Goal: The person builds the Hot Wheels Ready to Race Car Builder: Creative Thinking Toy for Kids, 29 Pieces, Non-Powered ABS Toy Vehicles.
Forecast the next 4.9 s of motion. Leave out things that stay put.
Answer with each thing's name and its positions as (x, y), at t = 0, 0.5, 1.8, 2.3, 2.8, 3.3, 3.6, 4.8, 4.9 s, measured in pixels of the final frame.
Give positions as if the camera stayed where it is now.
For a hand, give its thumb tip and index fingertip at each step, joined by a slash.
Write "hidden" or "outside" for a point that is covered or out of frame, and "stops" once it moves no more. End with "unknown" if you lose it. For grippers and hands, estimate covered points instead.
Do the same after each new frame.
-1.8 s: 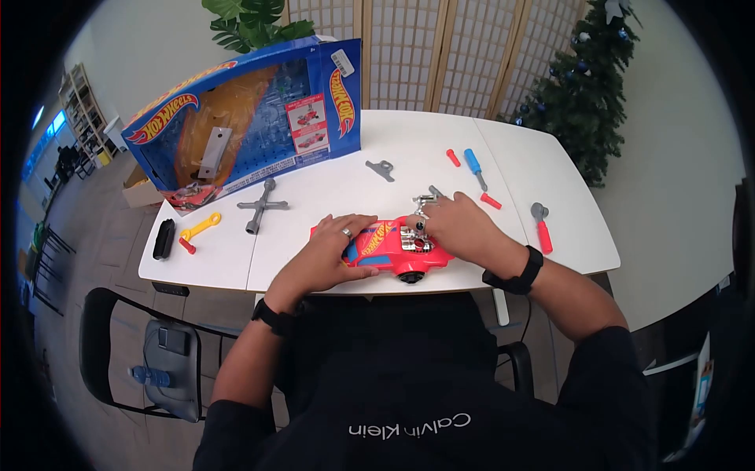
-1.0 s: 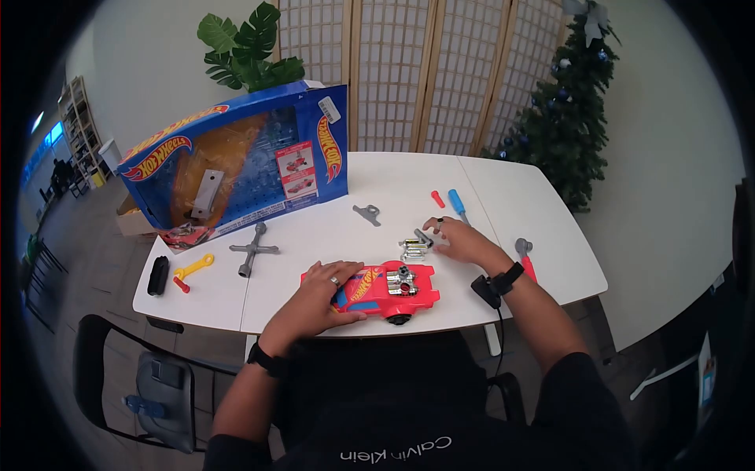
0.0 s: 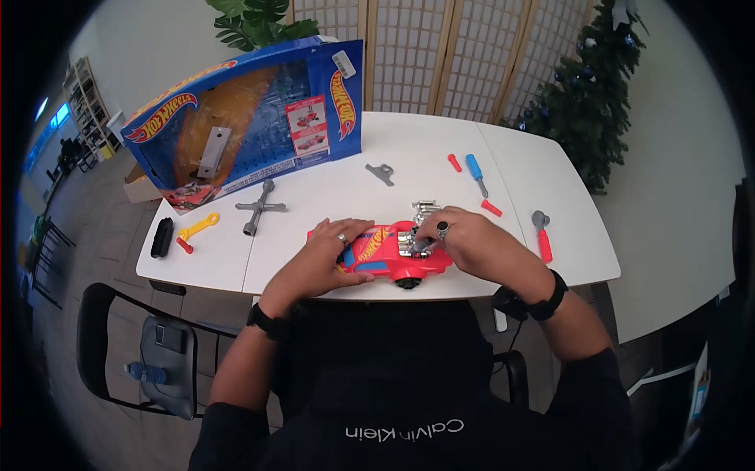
right hand: (438, 239)/(423, 232) (441, 227)/(422, 228) (420, 248)/(421, 235) (420, 246)/(418, 236) (420, 247)/(421, 235) (409, 249)/(420, 239) (427, 246)/(416, 239) stops

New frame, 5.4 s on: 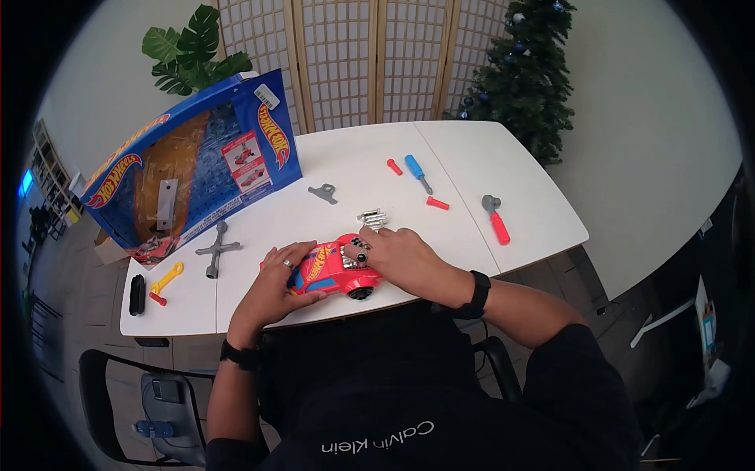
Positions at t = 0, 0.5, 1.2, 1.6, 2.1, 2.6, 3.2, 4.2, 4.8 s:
chrome engine piece with pipes: (372, 219) (372, 219) (372, 219) (372, 219) (372, 219) (372, 219) (385, 208) (329, 260) (300, 262)
left hand: (326, 295)/(314, 241) (325, 294)/(314, 241) (326, 294)/(314, 241) (325, 294)/(313, 241) (266, 283)/(250, 232) (263, 270)/(266, 271) (275, 274)/(278, 278) (271, 262)/(275, 261) (274, 267)/(282, 266)
right hand: (374, 255)/(351, 245) (371, 256)/(356, 245) (368, 259)/(359, 248) (374, 257)/(359, 244) (418, 239)/(432, 233) (400, 241)/(414, 243) (385, 217)/(382, 194) (331, 279)/(329, 250) (300, 273)/(295, 252)

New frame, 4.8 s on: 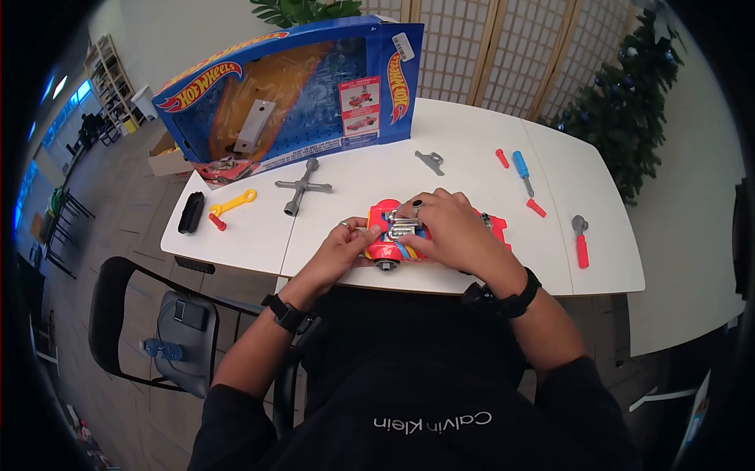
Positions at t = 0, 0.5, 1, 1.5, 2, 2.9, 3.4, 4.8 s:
red Hot Wheels toy car: (432, 235) (433, 236) (431, 237) (427, 222) (437, 209) (448, 213) (447, 219) (448, 232)
small gray plastic engine bolt: hidden (486, 219) (479, 210) (472, 202) (468, 168) (502, 195) (500, 198) hidden
chrome engine piece with pipes: (403, 226) (399, 230) (400, 230) (380, 219) (385, 211) (402, 206) (411, 204) hidden
left hand: (375, 224)/(380, 225) (378, 226)/(381, 228) (377, 228)/(377, 229) (363, 219)/(369, 215) (354, 214)/(372, 223) (345, 185)/(369, 177) (377, 221)/(384, 196) (379, 220)/(381, 203)
right hand: (406, 238)/(405, 215) (408, 225)/(402, 220) (445, 221)/(452, 211) (514, 232)/(526, 214) (498, 225)/(513, 184) (520, 232)/(529, 207) (519, 233)/(526, 213) (519, 228)/(520, 211)

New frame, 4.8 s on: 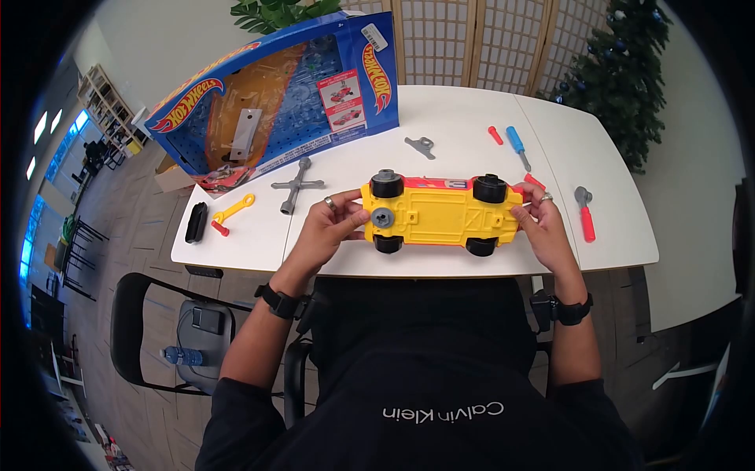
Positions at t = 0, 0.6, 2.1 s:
red Hot Wheels toy car: (439, 214) (435, 211) (435, 183)
chrome engine piece with pipes: hidden (394, 201) (402, 171)
left hand: (365, 210)/(368, 192) (357, 219)/(362, 202) (302, 271)/(296, 248)
right hand: (511, 203)/(512, 187) (507, 226)/(513, 207) (505, 217)/(497, 196)

